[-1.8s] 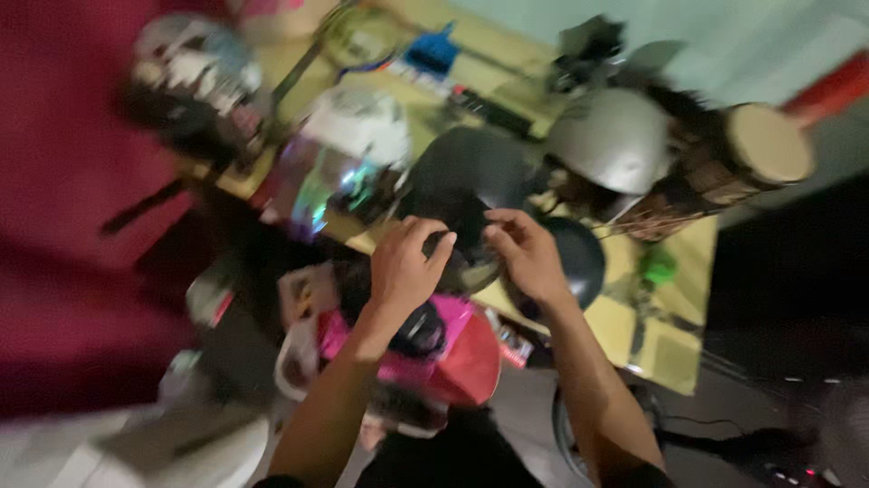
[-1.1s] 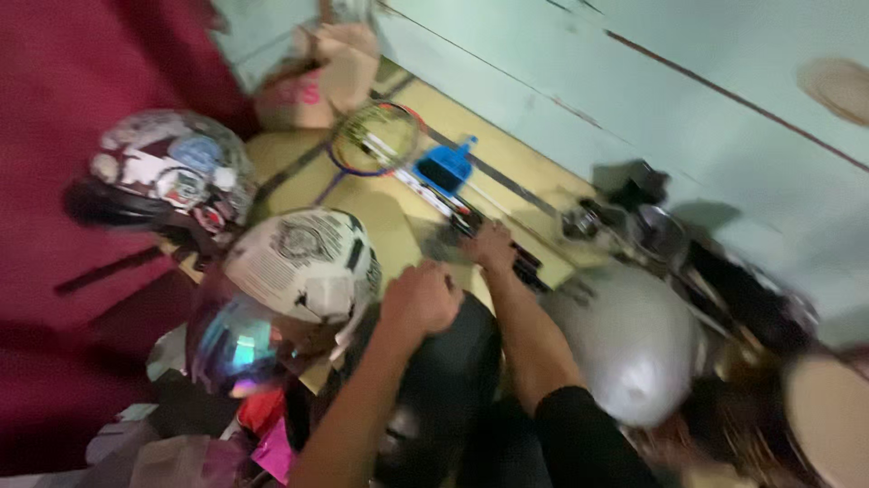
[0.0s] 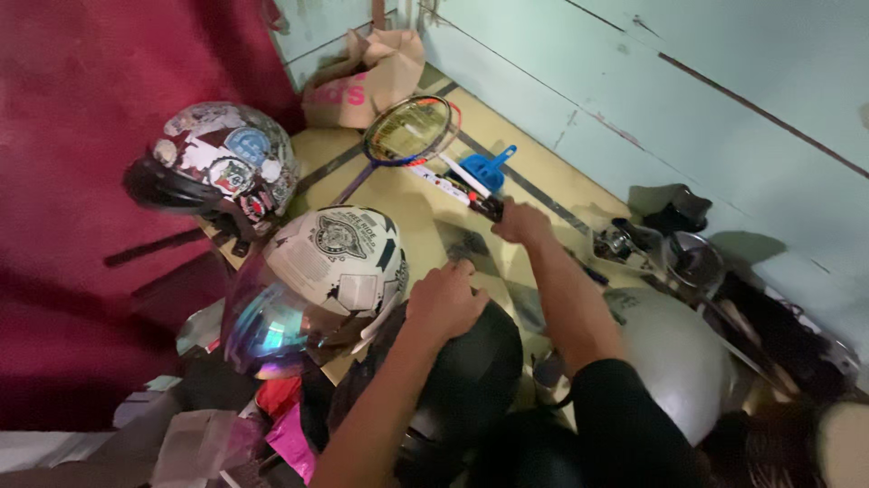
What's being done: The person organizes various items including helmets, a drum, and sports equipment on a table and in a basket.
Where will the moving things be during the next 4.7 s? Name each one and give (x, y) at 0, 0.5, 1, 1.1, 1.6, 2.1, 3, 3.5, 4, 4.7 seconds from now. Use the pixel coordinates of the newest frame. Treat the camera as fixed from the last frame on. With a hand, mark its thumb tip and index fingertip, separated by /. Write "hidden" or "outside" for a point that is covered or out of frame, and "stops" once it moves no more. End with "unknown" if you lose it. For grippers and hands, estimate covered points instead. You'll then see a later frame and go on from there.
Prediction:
white fishing rod with blue float: (459, 192) (505, 216) (635, 316) (619, 339) (449, 457) outside outside outside outside outside
white fishing rod with yellow and red float: (464, 190) (511, 210) (648, 314) (634, 339) (462, 458) outside outside outside outside outside
white fishing rod with green float: (471, 182) (514, 198) (676, 309) (664, 339) (499, 458) (499, 484) (544, 485) (545, 470) outside outside
left hand: (486, 294)/(469, 272) (472, 295)/(451, 271) (531, 389)/(520, 367) (569, 442)/(549, 398) outside outside outside outside outside outside
right hand: (497, 227)/(509, 208) (563, 246)/(572, 220) (742, 451)/(769, 397) outside/(749, 464) outside outside outside outside outside outside

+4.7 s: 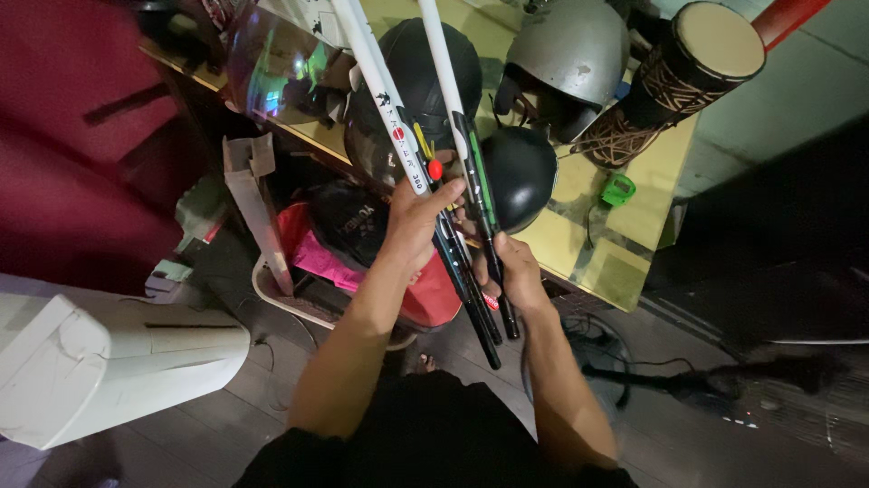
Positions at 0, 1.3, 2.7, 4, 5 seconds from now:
white fishing rod with blue float: (406, 152) (410, 160) (398, 164) (407, 162) (344, 153)
white fishing rod with yellow and red float: (420, 142) (426, 143) (443, 140) (436, 147) (421, 173)
white fishing rod with green float: (454, 106) (442, 119) (455, 126) (449, 138) (434, 140)
left hand: (461, 185)/(455, 159) (449, 192)/(457, 161) (443, 192)/(449, 173) (441, 180)/(448, 177) (382, 158)/(387, 150)
right hand: (504, 230)/(483, 268) (455, 259)/(458, 241) (476, 247)/(463, 246) (475, 255)/(458, 252) (454, 271)/(459, 253)

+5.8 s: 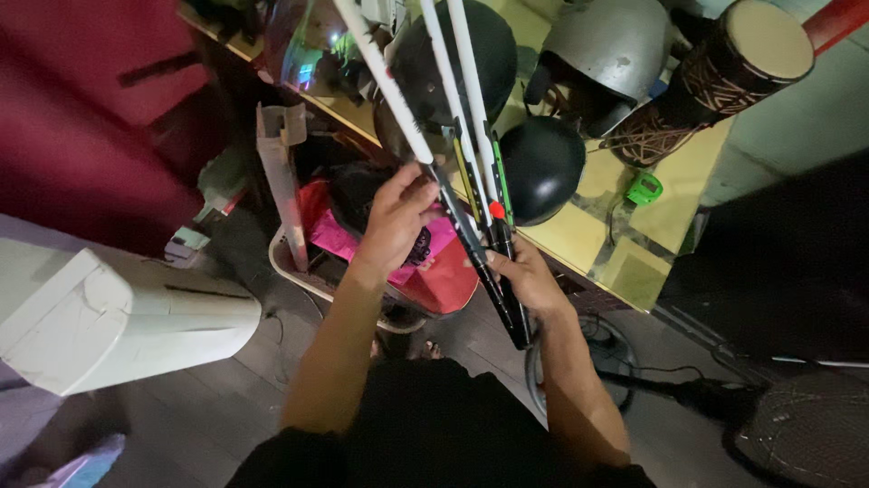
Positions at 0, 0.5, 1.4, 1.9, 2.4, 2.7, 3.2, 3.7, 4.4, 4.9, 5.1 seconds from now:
white fishing rod with blue float: (414, 138) (413, 145) (406, 131) (403, 99) (419, 98) (478, 123) (566, 200) (567, 210) (546, 207) (422, 219) (432, 167)
white fishing rod with yellow and red float: (466, 146) (494, 139) (434, 142) (482, 119) (490, 120) (557, 131) (758, 212) (681, 212) (536, 230) stops
white fishing rod with green float: (479, 119) (506, 122) (459, 116) (502, 101) (511, 100) (603, 112) (790, 217) (701, 206) (550, 235) stops
left hand: (431, 188)/(437, 165) (429, 180)/(427, 163) (415, 170)/(424, 155) (409, 143)/(420, 109) (421, 141)/(434, 108) (485, 160)/(488, 135) (548, 240)/(550, 218) (542, 252)/(544, 231) (517, 251)/(518, 229) (403, 261)/(400, 243) (316, 245)/(313, 230)
right hand: (485, 254)/(481, 243) (487, 246)/(491, 236) (473, 250)/(473, 245) (471, 254)/(479, 232) (475, 254)/(484, 233) (523, 238)/(526, 234) (617, 285)/(618, 285) (593, 261)/(603, 269) (628, 262)/(655, 259) (450, 166)/(440, 166) (472, 115)/(472, 109)

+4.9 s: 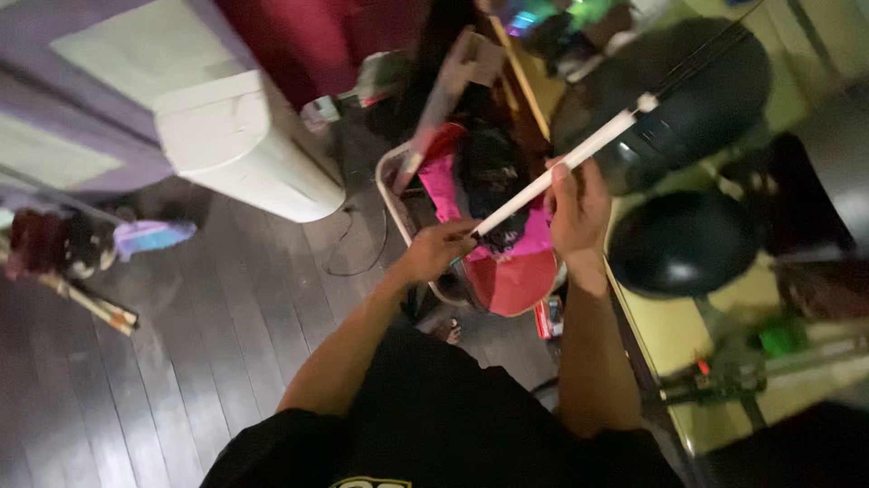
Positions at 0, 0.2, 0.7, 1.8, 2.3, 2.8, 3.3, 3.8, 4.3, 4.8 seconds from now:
white fishing rod with blue float: (509, 210) (546, 161) (684, 118) outside outside (400, 84) (387, 121) hidden hidden hidden
long clear plastic rod package: (444, 106) (444, 106) (368, 100) (371, 107) (375, 112) (370, 119) (371, 124) (375, 119) (406, 107) (393, 147)
left hand: (471, 242)/(475, 224) (399, 193)/(401, 177) (393, 101)/(398, 87) (395, 112)/(389, 100) (397, 111)/(394, 101) (394, 112)/(394, 103) (397, 112)/(397, 105) (399, 114)/(399, 104) (419, 122)/(414, 103) (586, 258)/(588, 251)
right hand: (565, 168)/(553, 164) (616, 123)/(618, 117) (818, 154)/(814, 142) outside outside (411, 58)/(425, 50) (409, 91)/(423, 79) (418, 100)/(425, 93) (489, 129)/(491, 127) (647, 298)/(648, 293)

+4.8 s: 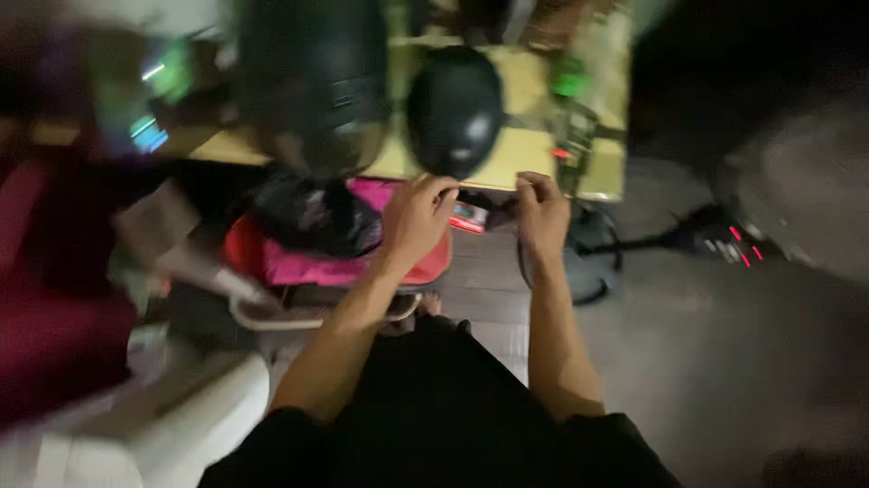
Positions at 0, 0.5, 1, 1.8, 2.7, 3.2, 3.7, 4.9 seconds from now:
white fishing rod with green float: (584, 136) (603, 142) (614, 113) (462, 115) (452, 63) (299, 33) (111, 166) (154, 213)
long clear plastic rod package: (183, 251) (183, 251) (183, 251) (183, 251) (148, 264) (183, 250) (186, 258) (173, 267)
left hand: (454, 194)/(451, 187) (555, 243)/(550, 236) (596, 207)/(587, 183) (172, 283)/(204, 265) (105, 245)/(75, 240) (148, 230)/(150, 226) (145, 236)/(147, 233) (148, 238)/(148, 236)
right hand: (523, 179)/(520, 173) (566, 245)/(563, 248) (540, 272)/(546, 260) (519, 53)/(502, 66) (502, 43)/(481, 54) outside (49, 138)/(83, 131) (135, 203)/(152, 187)

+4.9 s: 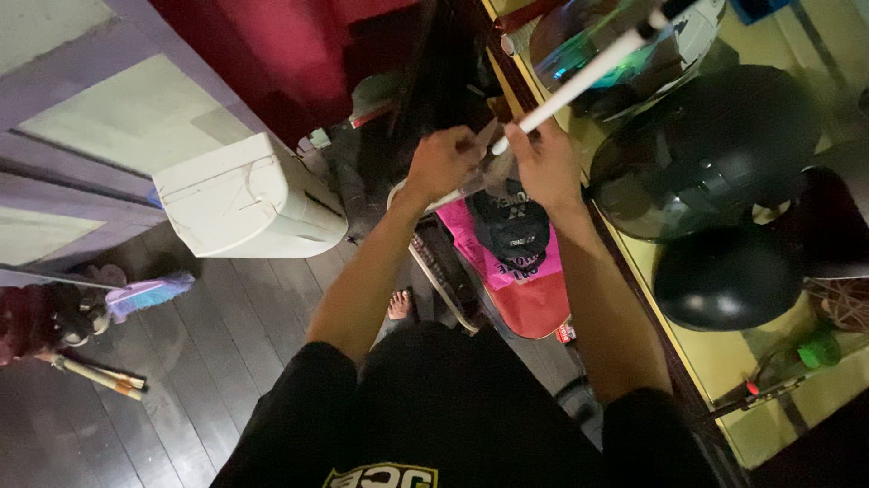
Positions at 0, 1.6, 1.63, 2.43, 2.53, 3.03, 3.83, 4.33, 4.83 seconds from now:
white fishing rod with blue float: hidden hidden hidden hidden hidden hidden (458, 144) (460, 125) (453, 139)
white fishing rod with green float: (505, 142) hidden hidden (527, 143) (526, 141) (520, 159) (590, 115) (613, 165) (572, 180)
long clear plastic rod package: (459, 179) (471, 176) (469, 180) (471, 147) (466, 139) (413, 78) (520, 113) (536, 123) (515, 144)
left hand: (480, 152)/(474, 150) (479, 202)/(469, 146) (477, 201)/(471, 150) (470, 152)/(490, 125) (466, 138)/(481, 116) outside (419, 195)/(405, 175) (398, 173)/(366, 140) (372, 171)/(344, 136)

